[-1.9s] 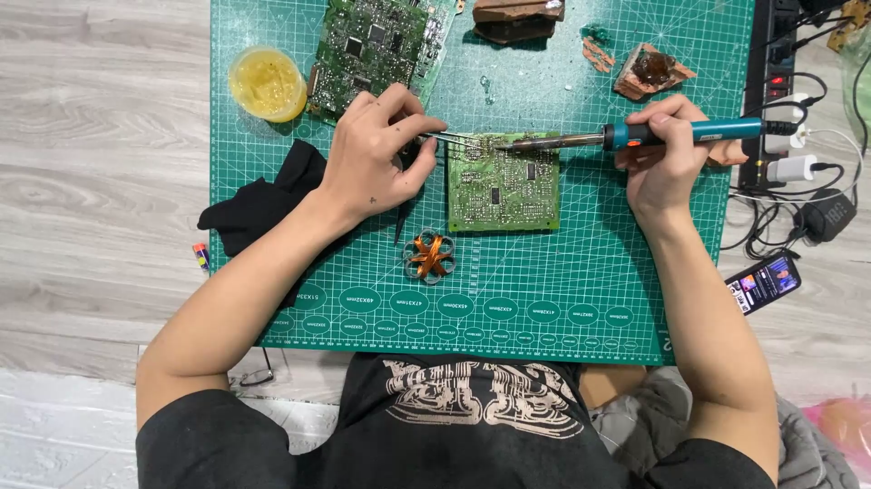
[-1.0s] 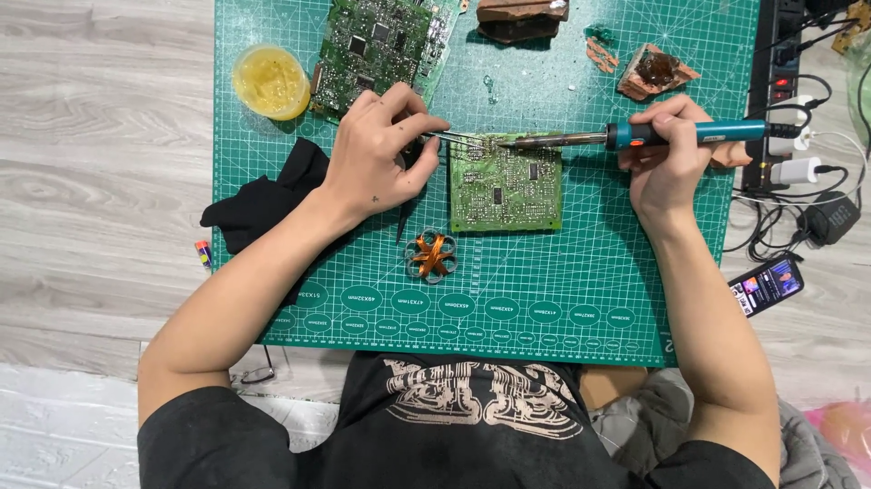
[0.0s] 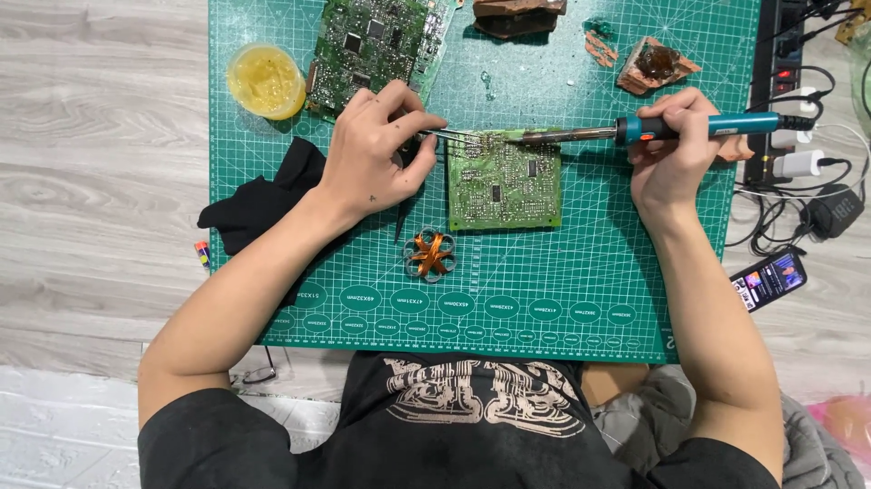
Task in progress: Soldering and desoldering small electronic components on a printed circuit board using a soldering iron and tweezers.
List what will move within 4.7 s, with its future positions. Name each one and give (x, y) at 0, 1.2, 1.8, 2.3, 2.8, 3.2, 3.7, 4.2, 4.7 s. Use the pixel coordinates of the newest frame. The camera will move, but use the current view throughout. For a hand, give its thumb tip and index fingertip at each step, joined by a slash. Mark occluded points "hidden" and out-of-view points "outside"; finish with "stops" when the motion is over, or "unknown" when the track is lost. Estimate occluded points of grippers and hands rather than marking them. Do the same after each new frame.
teal soldering iron: (649, 129) (654, 129) (668, 84) (673, 78) (681, 75) (684, 93) (669, 126) (653, 123) (653, 123)
right hand: (680, 111)/(661, 115) (686, 92)/(673, 87) (692, 89)/(687, 72) (701, 80)/(687, 65) (722, 77)/(693, 60) (734, 76)/(693, 78) (702, 73)/(681, 107) (681, 85)/(668, 106) (680, 85)/(667, 106)

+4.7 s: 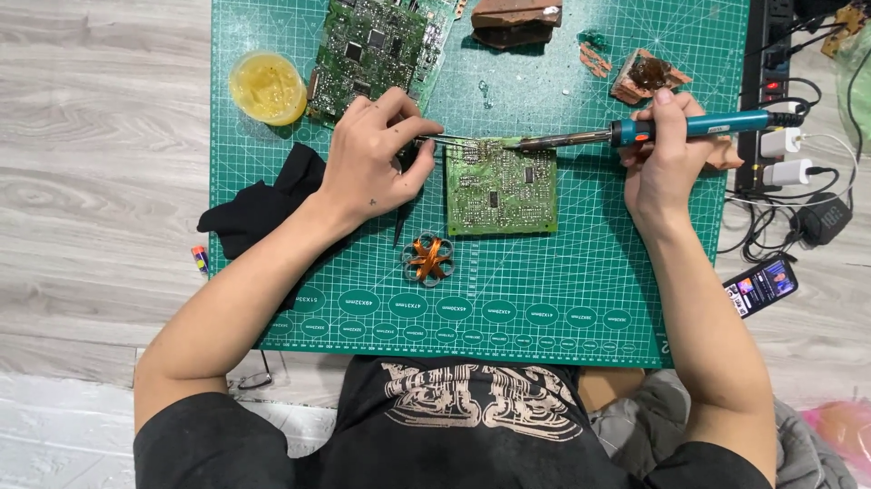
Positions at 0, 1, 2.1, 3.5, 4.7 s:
teal soldering iron: (642, 130) (643, 132) (676, 91) (671, 82) (651, 133)
right hand: (667, 94)/(656, 114) (666, 96)/(658, 116) (705, 94)/(691, 77) (696, 84)/(683, 67) (681, 98)/(660, 115)

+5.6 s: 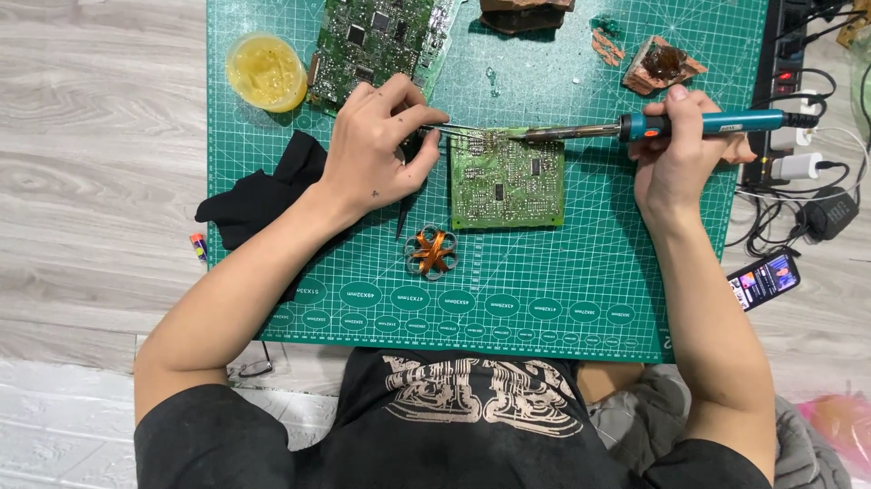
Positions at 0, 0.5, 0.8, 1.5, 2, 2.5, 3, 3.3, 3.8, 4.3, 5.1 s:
teal soldering iron: (652, 126) (654, 128) (654, 132) (652, 133) (660, 119) (671, 103) (662, 115) (659, 118) (662, 119) (669, 118) (673, 118)
silver metal tweezers: (438, 125) (438, 126) (439, 125) (437, 125) (440, 117) (439, 109) (435, 111) (435, 115) (437, 117) (436, 115) (436, 102)
left hand: (433, 131)/(443, 119) (433, 130)/(442, 120) (432, 131)/(443, 119) (433, 130)/(442, 118) (432, 121)/(440, 113) (435, 118)/(442, 110) (431, 115)/(440, 109) (431, 117)/(439, 111) (433, 121)/(440, 115) (433, 120)/(444, 112) (427, 105)/(442, 96)
right hand: (683, 91)/(668, 106) (686, 93)/(673, 102) (685, 101)/(676, 110) (684, 105)/(674, 115) (692, 86)/(679, 100) (704, 69)/(690, 94) (696, 77)/(681, 103) (693, 82)/(677, 107) (696, 84)/(680, 107) (707, 81)/(687, 106) (712, 81)/(689, 103)

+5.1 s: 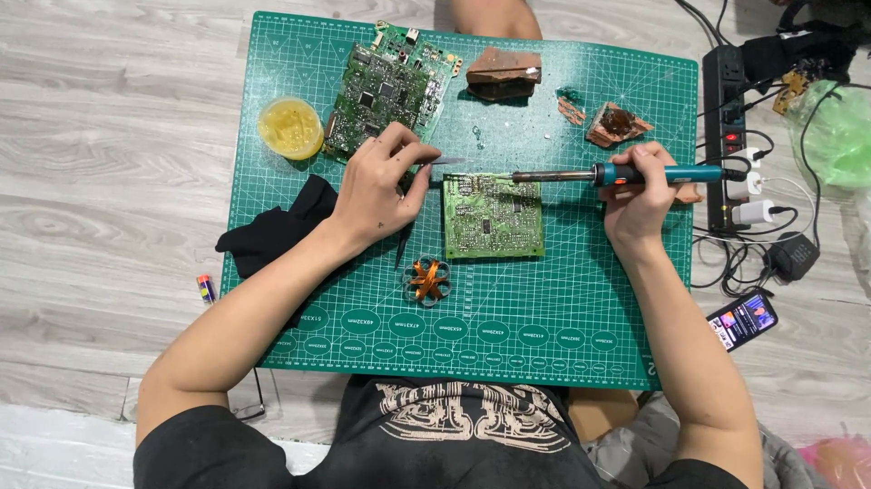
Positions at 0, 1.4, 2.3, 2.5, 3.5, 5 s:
teal soldering iron: (621, 174) (644, 145) (641, 145) (643, 145) (641, 145) (630, 145)
right hand: (644, 145)/(631, 162) (673, 137)/(663, 140) (680, 134)/(662, 140) (678, 135)/(662, 141) (680, 134)/(660, 140) (668, 140)/(641, 139)

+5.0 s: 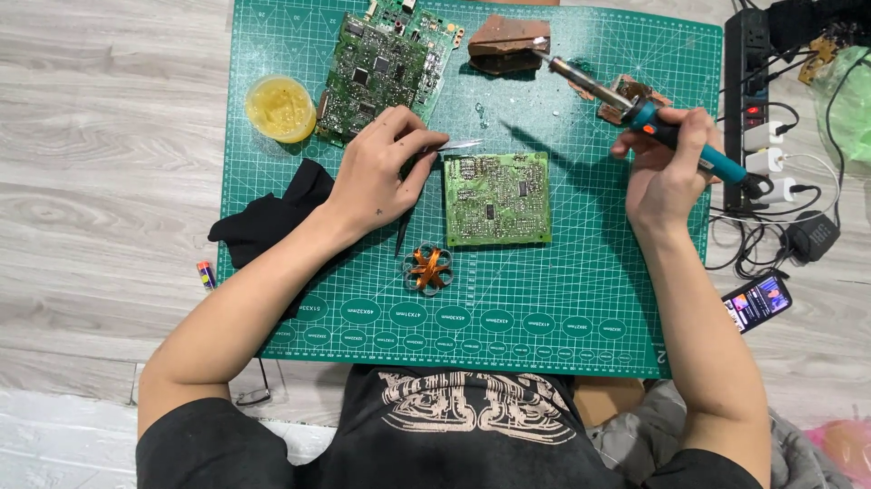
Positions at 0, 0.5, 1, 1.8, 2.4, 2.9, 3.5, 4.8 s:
teal soldering iron: (653, 122) (642, 122) (635, 116) stops
right hand: (698, 116)/(665, 115) (670, 115)/(648, 119) (658, 115)/(640, 117) (655, 116)/(637, 117) (657, 117)/(639, 119) (653, 120)/(638, 121) (652, 118)/(636, 120) (659, 116)/(644, 119)

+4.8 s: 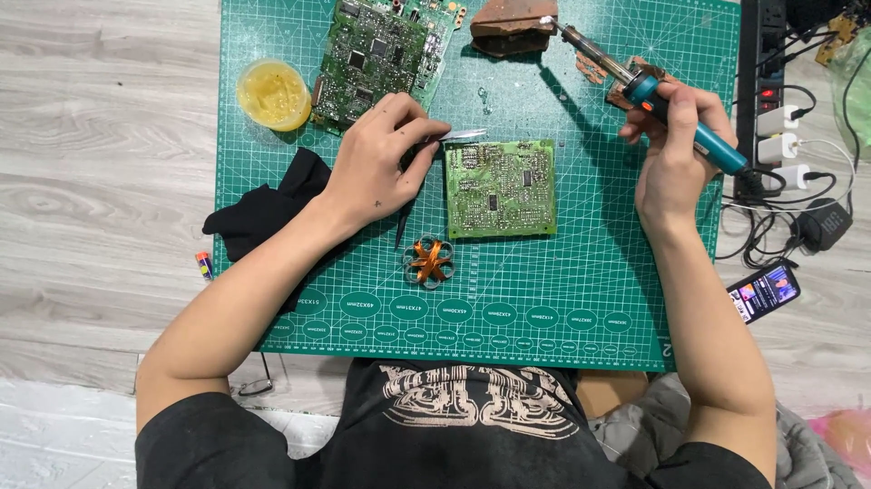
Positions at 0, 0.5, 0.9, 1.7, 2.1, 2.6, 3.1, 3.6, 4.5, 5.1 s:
teal soldering iron: (652, 98) (671, 99) (671, 132) (632, 146) stops
right hand: (681, 93)/(662, 96) (713, 91)/(683, 89) (713, 107)/(685, 120) (663, 117)/(649, 130) stops

